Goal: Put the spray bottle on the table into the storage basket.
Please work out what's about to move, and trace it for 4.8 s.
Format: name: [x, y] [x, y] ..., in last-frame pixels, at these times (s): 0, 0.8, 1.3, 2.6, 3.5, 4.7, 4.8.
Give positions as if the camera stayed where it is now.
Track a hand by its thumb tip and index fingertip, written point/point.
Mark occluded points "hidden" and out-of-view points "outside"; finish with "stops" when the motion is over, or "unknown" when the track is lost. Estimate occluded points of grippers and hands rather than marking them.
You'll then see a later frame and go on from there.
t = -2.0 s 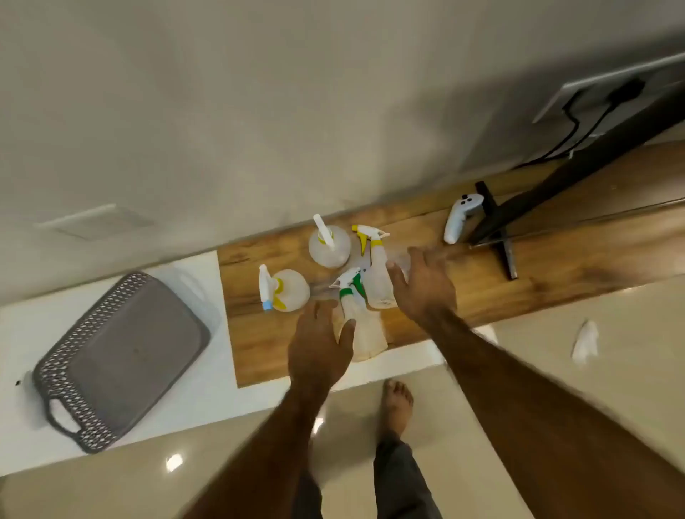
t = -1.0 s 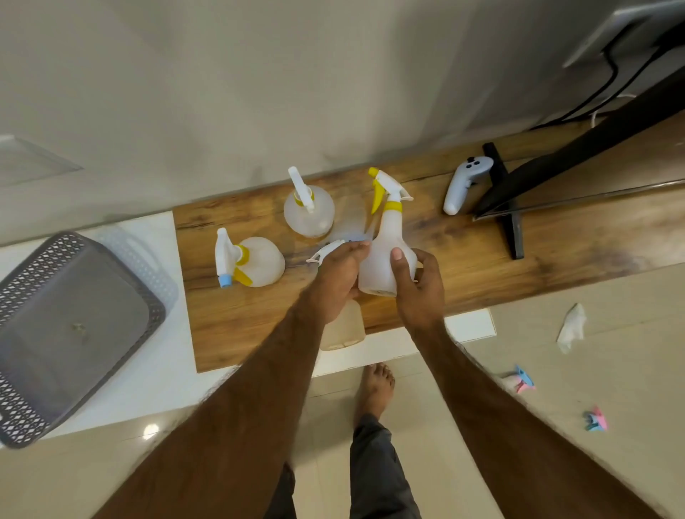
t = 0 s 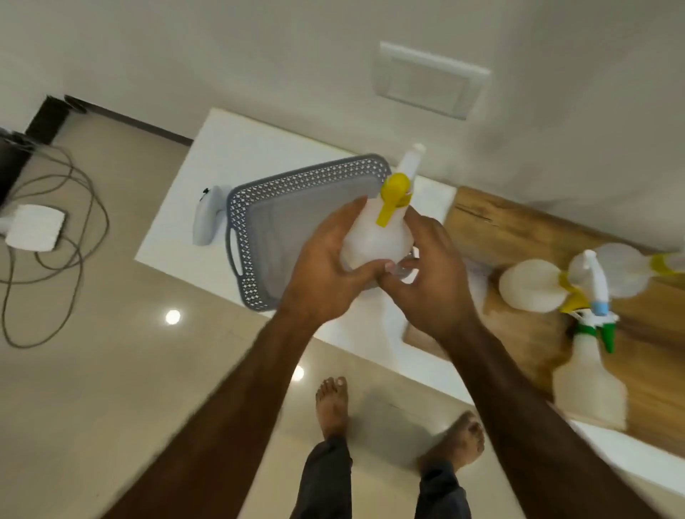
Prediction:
spray bottle with yellow nozzle and yellow trigger: [379, 233] [348, 189] stops
spray bottle with blue nozzle and yellow trigger: [538, 286] [538, 286] [538, 286] [370, 245] [370, 237] stops
spray bottle with white head and yellow collar: [623, 269] [623, 269] [623, 269] [623, 269] [623, 269] [601, 275] [583, 276]
left hand: [394, 262]/[365, 205] [359, 201]/[332, 178] [513, 316]/[505, 282] [378, 252]/[365, 231] [400, 273]/[377, 262] [596, 285]/[591, 256] [580, 287]/[578, 259]
right hand: [376, 265]/[399, 208] [361, 208]/[372, 172] [500, 327]/[526, 322] [371, 257]/[384, 220] [434, 262]/[442, 248] [599, 294]/[623, 269] [592, 291]/[608, 270]

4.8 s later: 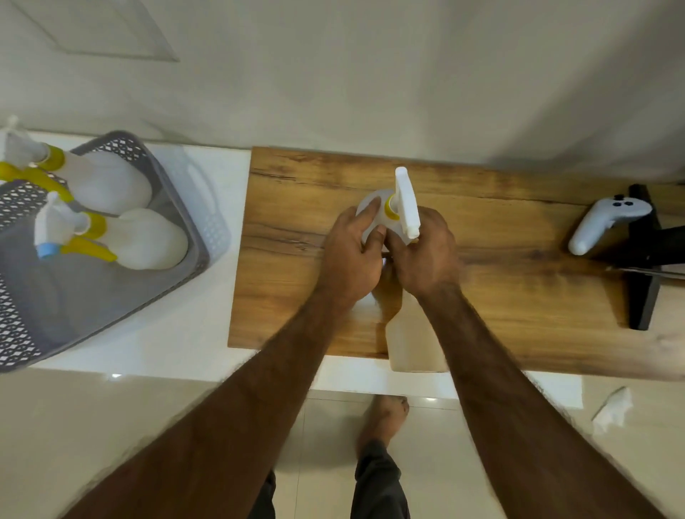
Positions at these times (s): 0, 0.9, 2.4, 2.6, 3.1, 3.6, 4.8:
spray bottle with white head and yellow collar: [385, 215] [43, 308] [46, 205] stops
spray bottle with green trigger: [413, 335] [413, 335] [413, 335] [413, 335] [419, 325] [404, 334] outside
left hand: [380, 228]/[376, 197] outside [21, 273]/[40, 259] [126, 304]/[139, 300] [419, 310]/[396, 305] [382, 307]/[397, 307] [21, 313]/outside
right hand: [389, 230]/[402, 201] outside/[14, 291] [67, 293]/[73, 262] [161, 318]/[174, 296] [453, 313]/[453, 312] [422, 349]/[415, 317] [39, 320]/[24, 264]

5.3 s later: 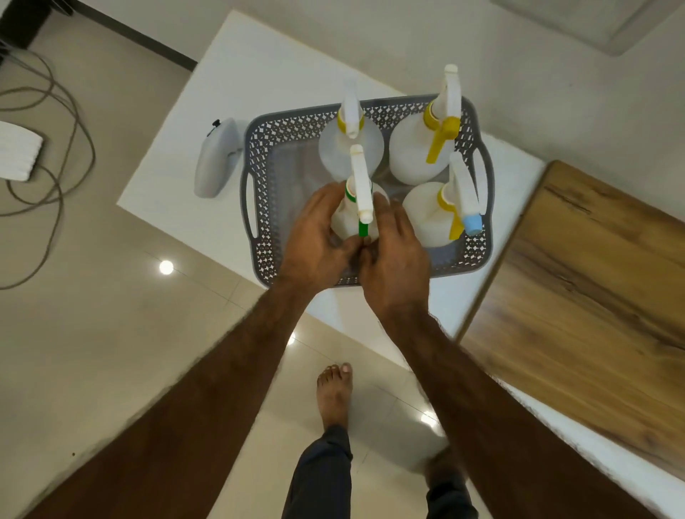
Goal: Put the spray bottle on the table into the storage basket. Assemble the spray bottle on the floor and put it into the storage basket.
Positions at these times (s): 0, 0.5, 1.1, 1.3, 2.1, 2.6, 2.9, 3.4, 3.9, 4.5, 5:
spray bottle with green trigger: [359, 212] [385, 229] hidden hidden hidden hidden hidden hidden hidden hidden hidden
right hand: [368, 246]/[378, 199] [421, 346]/[440, 314] outside outside outside outside outside outside outside outside outside

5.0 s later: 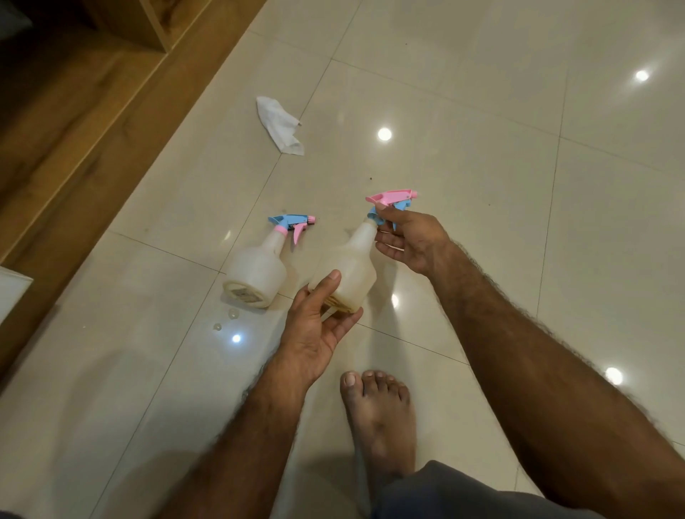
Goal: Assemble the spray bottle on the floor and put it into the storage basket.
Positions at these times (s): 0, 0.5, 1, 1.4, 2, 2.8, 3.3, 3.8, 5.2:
translucent bottle body: [346, 273] [347, 271] [332, 257] [342, 257] [352, 257] [347, 251] [353, 247] [356, 243] [343, 256]
pink sprayer head with blue trigger and tube: [392, 201] [389, 200] [383, 198] [394, 196] [397, 195] [402, 196] [394, 178] [386, 165] [371, 179]
left hand: [339, 276]/[333, 277] [332, 270]/[336, 275] [333, 249]/[304, 247] [323, 254]/[330, 257] [327, 244]/[349, 273] [321, 236]/[340, 255] [342, 242]/[340, 250] [348, 243]/[347, 248] [326, 251]/[346, 265]
right hand: [375, 208]/[378, 216] [369, 208]/[374, 213] [362, 203]/[368, 214] [372, 202]/[379, 211] [375, 200]/[383, 207] [380, 201]/[381, 209] [381, 191]/[378, 197] [375, 181]/[367, 187] [350, 195]/[357, 202]

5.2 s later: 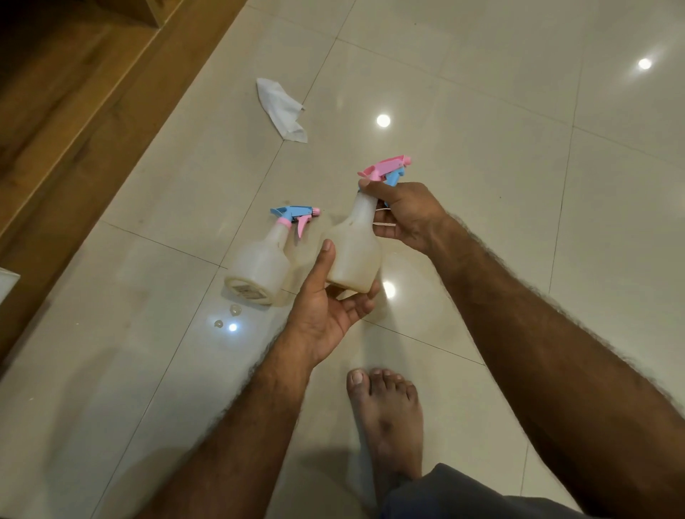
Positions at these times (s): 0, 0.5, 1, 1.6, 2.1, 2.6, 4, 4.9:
translucent bottle body: [352, 251] [354, 259] [353, 250] outside hidden hidden hidden hidden
pink sprayer head with blue trigger and tube: [385, 170] [384, 179] [370, 161] hidden hidden hidden hidden hidden
left hand: [335, 247]/[355, 261] [354, 259]/[335, 257] [332, 243]/[345, 254] outside unknown
right hand: [361, 187]/[367, 195] [357, 189]/[382, 195] [342, 177]/[359, 195] unknown

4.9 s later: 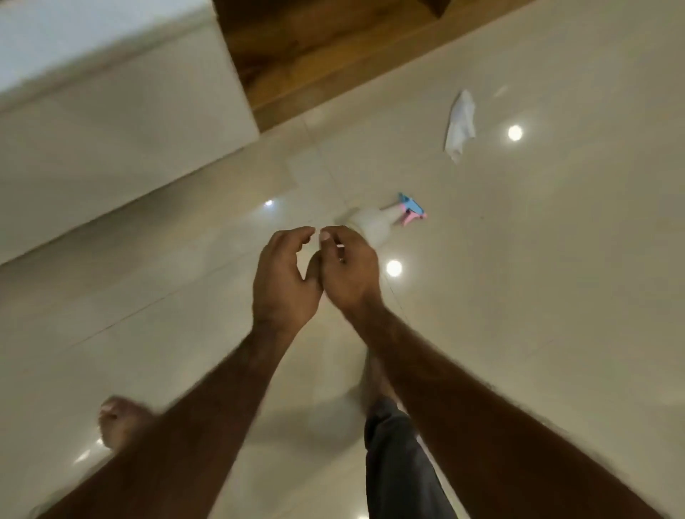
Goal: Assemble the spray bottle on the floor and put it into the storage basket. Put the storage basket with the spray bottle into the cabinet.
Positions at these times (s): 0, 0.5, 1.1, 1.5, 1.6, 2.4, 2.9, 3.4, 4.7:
spray bottle with blue head and pink trigger: [375, 223] [383, 221] [330, 221] outside outside hidden outside outside outside
left hand: [318, 259]/[315, 234] [383, 222]/[365, 203] [344, 255]/[309, 209] outside outside unknown
right hand: [328, 237]/[319, 239] [398, 228]/[385, 235] [325, 242]/[351, 217] outside outside unknown

